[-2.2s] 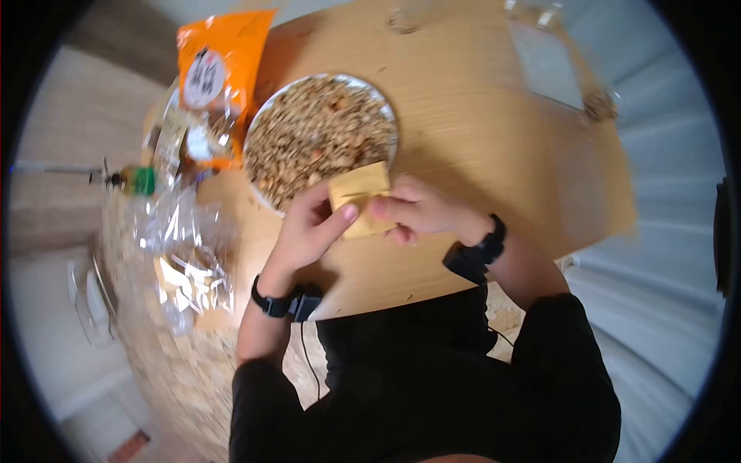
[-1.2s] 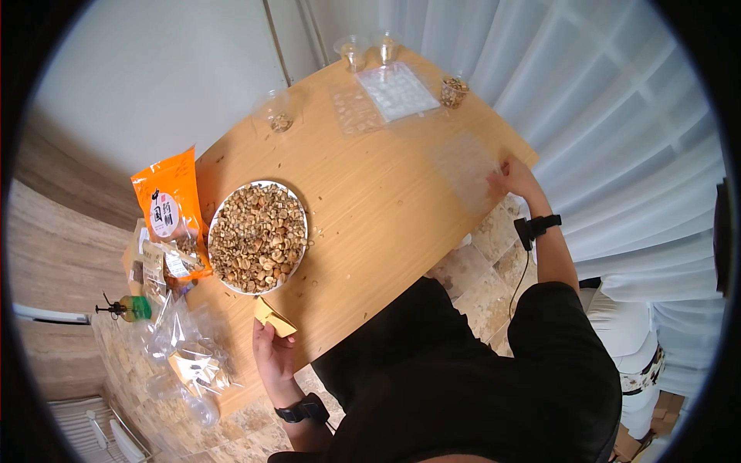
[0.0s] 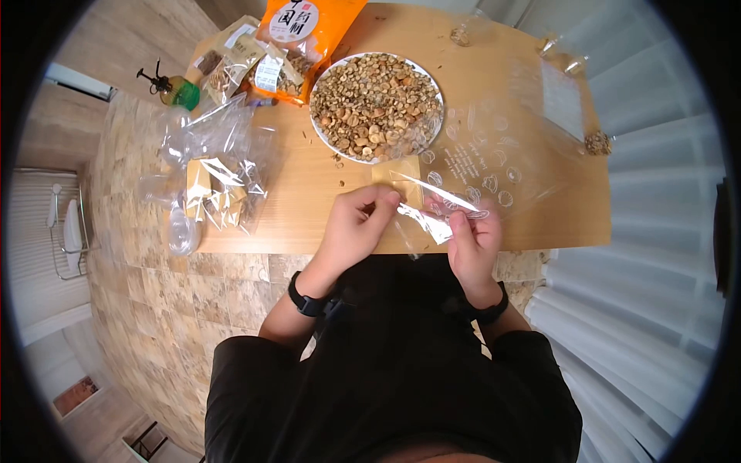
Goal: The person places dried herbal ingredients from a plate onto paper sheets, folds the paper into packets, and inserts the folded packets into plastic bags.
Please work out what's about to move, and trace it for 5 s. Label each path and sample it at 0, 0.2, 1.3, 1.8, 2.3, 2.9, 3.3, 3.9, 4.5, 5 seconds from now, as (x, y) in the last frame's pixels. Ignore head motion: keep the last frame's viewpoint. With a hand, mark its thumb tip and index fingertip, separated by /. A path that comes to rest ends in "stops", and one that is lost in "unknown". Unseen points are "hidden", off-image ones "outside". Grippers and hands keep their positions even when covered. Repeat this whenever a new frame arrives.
yellow-brown paper sheet: (397, 181) (363, 182) (369, 241) (383, 201) (395, 172) (400, 180) (402, 186) (430, 193) (414, 201) (399, 191)
clear printed plastic bag: (469, 174) (439, 160) (429, 214) (436, 194) (425, 195) (417, 209) (421, 177) (433, 167) (423, 176) (415, 173)
left hand: (392, 199)/(397, 207) (356, 192)/(357, 200) (362, 242)/(339, 182) (393, 214)/(397, 192) (393, 199)/(378, 166) (394, 198)/(386, 160) (379, 174)/(370, 150) (390, 152)/(389, 152) (363, 148)/(376, 146) (378, 166)/(381, 151)
right hand: (459, 212)/(460, 204) (482, 201)/(491, 180) (459, 167)/(439, 172) (443, 199)/(439, 198) (440, 204)/(435, 199) (437, 204)/(431, 195) (457, 174)/(436, 167) (500, 151)/(474, 139) (504, 156)/(484, 141) (479, 171)/(471, 156)

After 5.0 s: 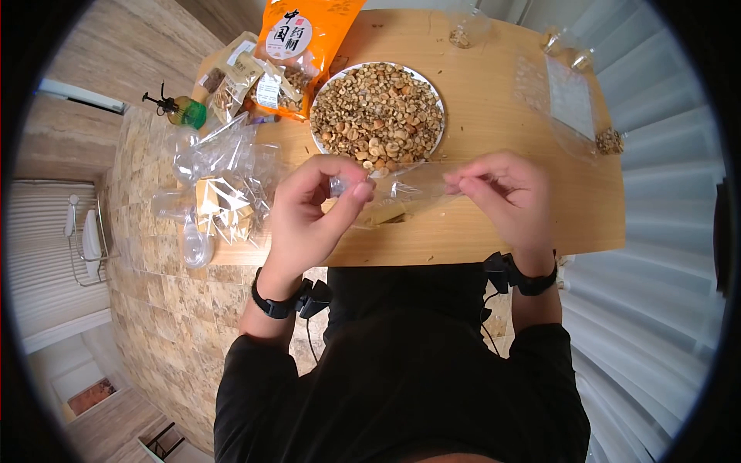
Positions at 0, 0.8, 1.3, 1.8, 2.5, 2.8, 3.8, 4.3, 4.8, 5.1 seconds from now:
yellow-brown paper sheet: (382, 213) (367, 228) (200, 200) (212, 187) (210, 188) (222, 159) (457, 138) (445, 147) (456, 141) (458, 139)
clear printed plastic bag: (399, 193) (388, 196) (202, 168) (232, 163) (230, 162) (228, 128) (449, 110) (431, 121) (423, 113) (420, 117)
left hand: (360, 189)/(362, 175) (344, 190)/(356, 176) (177, 170)/(180, 164) (196, 153)/(182, 142) (192, 154)/(180, 148) (192, 132)/(194, 130) (410, 109)/(417, 100) (379, 116)/(377, 107) (355, 111)/(350, 103) (338, 103)/(344, 89)
right hand: (468, 186)/(458, 172) (437, 173)/(402, 171) (508, 119)/(465, 106) (507, 105)/(485, 99) (507, 105)/(490, 99) (510, 106)/(492, 99) (490, 147)/(462, 124) (472, 159)/(455, 138) (470, 144)/(461, 128) (471, 141)/(463, 124)

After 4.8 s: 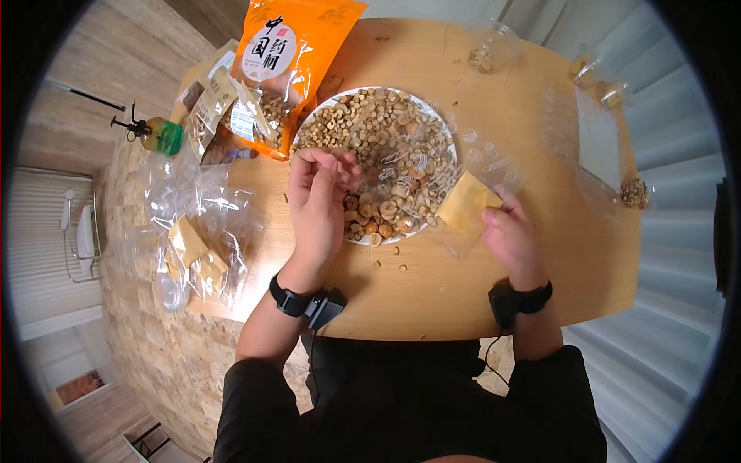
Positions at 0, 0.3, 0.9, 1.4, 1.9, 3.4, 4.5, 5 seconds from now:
yellow-brown paper sheet: (469, 204) (472, 202) (434, 233) (413, 238) (335, 188) (423, 233) (396, 223) (383, 208)
clear printed plastic bag: (431, 171) (426, 181) (417, 206) (410, 209) (506, 197) (459, 256) (547, 250) (584, 281)
left hand: (338, 167)/(332, 156) (309, 169)/(318, 148) (417, 243)/(416, 223) (408, 249)/(407, 226) (322, 183)/(336, 169) (413, 248)/(417, 259) (385, 219)/(404, 215) (377, 212)/(384, 170)
right hand: (486, 210)/(477, 186) (488, 207)/(480, 182) (454, 233)/(448, 209) (445, 235)/(440, 217) (578, 204)/(565, 185) (529, 283)/(518, 256) (576, 286)/(572, 287) (614, 305)/(613, 295)

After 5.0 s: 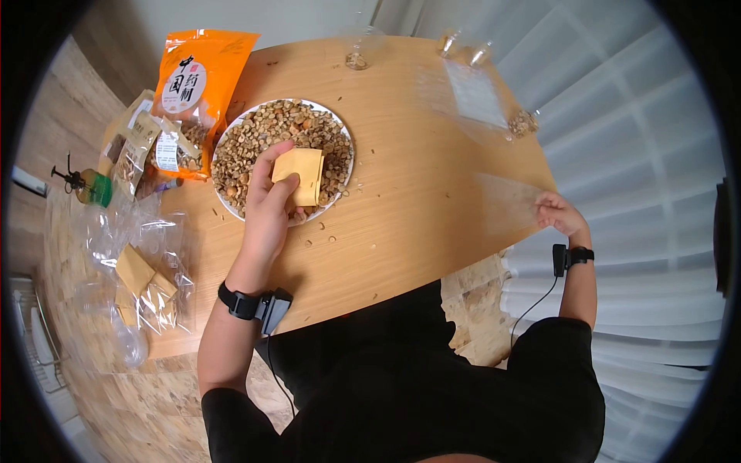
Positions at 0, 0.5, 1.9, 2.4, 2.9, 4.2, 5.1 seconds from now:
yellow-brown paper sheet: (299, 176) (296, 172) (278, 121) (298, 114) (283, 127) (279, 124) (292, 104)
clear printed plastic bag: (504, 205) (512, 195) (505, 190) stops
left hand: (294, 179)/(292, 146) (290, 176)/(286, 143) (267, 116)/(261, 121) (277, 112)/(285, 114) (286, 120)/(273, 90) (253, 105)/(259, 95) (253, 112)/(240, 88)
right hand: (541, 210)/(537, 204) (537, 208)/(533, 202) (300, 117)/(297, 122) (310, 95)/(294, 97) (295, 132)/(281, 101) (298, 116)/(284, 110) (322, 82)/(307, 78)

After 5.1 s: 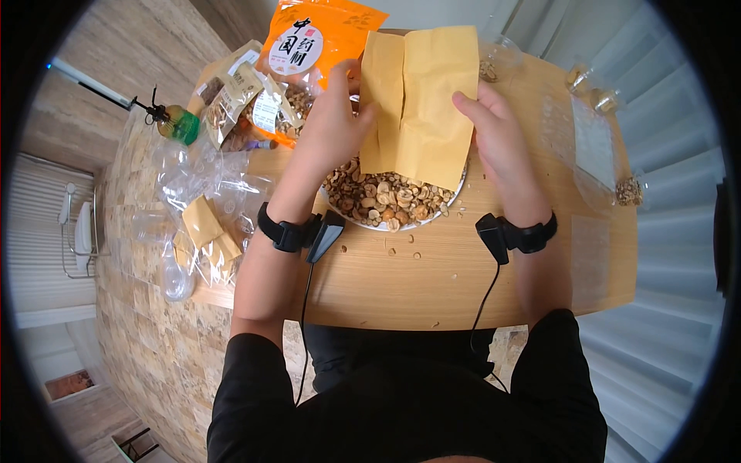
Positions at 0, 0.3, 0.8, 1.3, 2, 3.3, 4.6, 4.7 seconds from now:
yellow-brown paper sheet: (417, 106) (424, 106) (420, 95) (435, 80) (480, 70) (531, 163) (572, 185) (572, 185)
folded yellow-brown paper packet: (201, 220) (201, 220) (201, 220) (201, 220) (201, 220) (201, 220) (197, 204) (201, 205)
left hand: (371, 101)/(361, 70) (385, 102)/(362, 75) (371, 95)/(362, 73) (351, 71)/(361, 61) (288, 52)/(300, 60) (267, 49)/(280, 67) (187, 240)/(189, 233) (190, 248)/(191, 240)
right hand: (456, 94)/(439, 83) (464, 91)/(446, 76) (469, 92)/(451, 75) (527, 68)/(514, 55) (602, 94)/(594, 81) (516, 180)/(527, 149) (435, 255)/(404, 195) (424, 261)/(398, 197)

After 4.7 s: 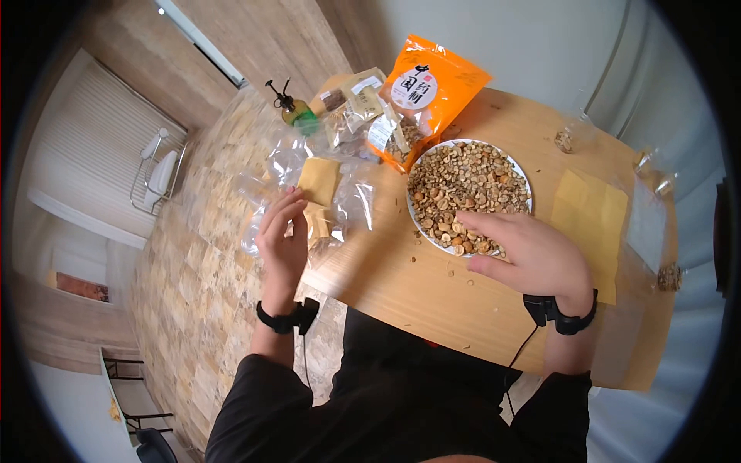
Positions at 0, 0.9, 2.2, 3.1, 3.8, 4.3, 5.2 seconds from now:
folded yellow-brown paper packet: (317, 182) (576, 126) (567, 199) (565, 174) (516, 182) (427, 128) (425, 160)
clear printed plastic bag: (322, 183) (549, 84) (508, 162) (537, 138) (497, 160) (527, 163) (518, 164)
left hand: (299, 207)/(304, 201) (518, 162)/(526, 122) (428, 84)/(433, 80) (442, 92)/(445, 82) (496, 173)/(496, 153) (412, 86)/(435, 88) (462, 117)/(457, 133)
right hand: (475, 264)/(469, 216) (604, 145)/(620, 124) (573, 185)/(561, 142) (579, 169)/(581, 130) (535, 176)/(531, 143) (608, 162)/(591, 146) (568, 187)/(567, 157)

